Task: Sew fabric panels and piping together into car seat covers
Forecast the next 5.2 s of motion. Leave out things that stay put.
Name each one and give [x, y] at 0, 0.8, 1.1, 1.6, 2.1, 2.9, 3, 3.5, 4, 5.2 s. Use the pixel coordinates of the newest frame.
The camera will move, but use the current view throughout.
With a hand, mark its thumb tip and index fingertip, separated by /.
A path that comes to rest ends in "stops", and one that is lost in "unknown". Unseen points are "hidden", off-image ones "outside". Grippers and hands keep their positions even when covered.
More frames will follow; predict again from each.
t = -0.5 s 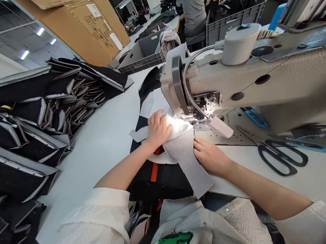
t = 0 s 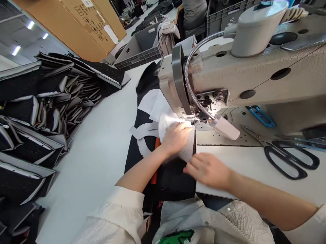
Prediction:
black seat cover panel with orange stripe: [155, 150] [156, 143] [157, 139] [158, 139] [160, 141] [158, 138] [160, 137] [160, 134] [162, 127] [157, 122]
grey-backed fabric strip: [181, 136] [184, 151] [186, 143] [188, 142] [174, 124] [175, 127] [175, 127] [183, 135] [182, 128] [186, 131]
left hand: [186, 131]/[191, 130] [185, 132]/[185, 136] [186, 129]/[186, 132] [181, 147]/[191, 134] [180, 129]/[181, 133] [184, 135]/[182, 138] [183, 135]/[182, 139] [184, 144]/[193, 139] [188, 130]/[185, 138] [187, 138]/[193, 138]
right hand: [188, 169]/[191, 172] [197, 156]/[188, 152] [203, 149]/[191, 144] [204, 151]/[197, 150] [201, 160]/[190, 149] [157, 176]/[149, 168] [170, 171]/[161, 161] [184, 170]/[174, 160] [183, 166]/[175, 160] [188, 162]/[180, 154]

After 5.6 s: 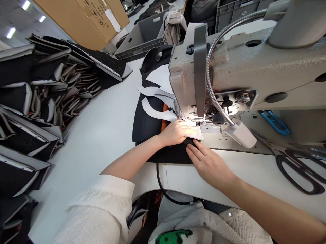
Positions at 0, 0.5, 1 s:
left hand: [186, 132]/[197, 133] [189, 136]/[195, 137] [192, 138]/[195, 137]
right hand: [196, 158]/[188, 149] [181, 165]/[176, 156] [184, 164]/[177, 155]

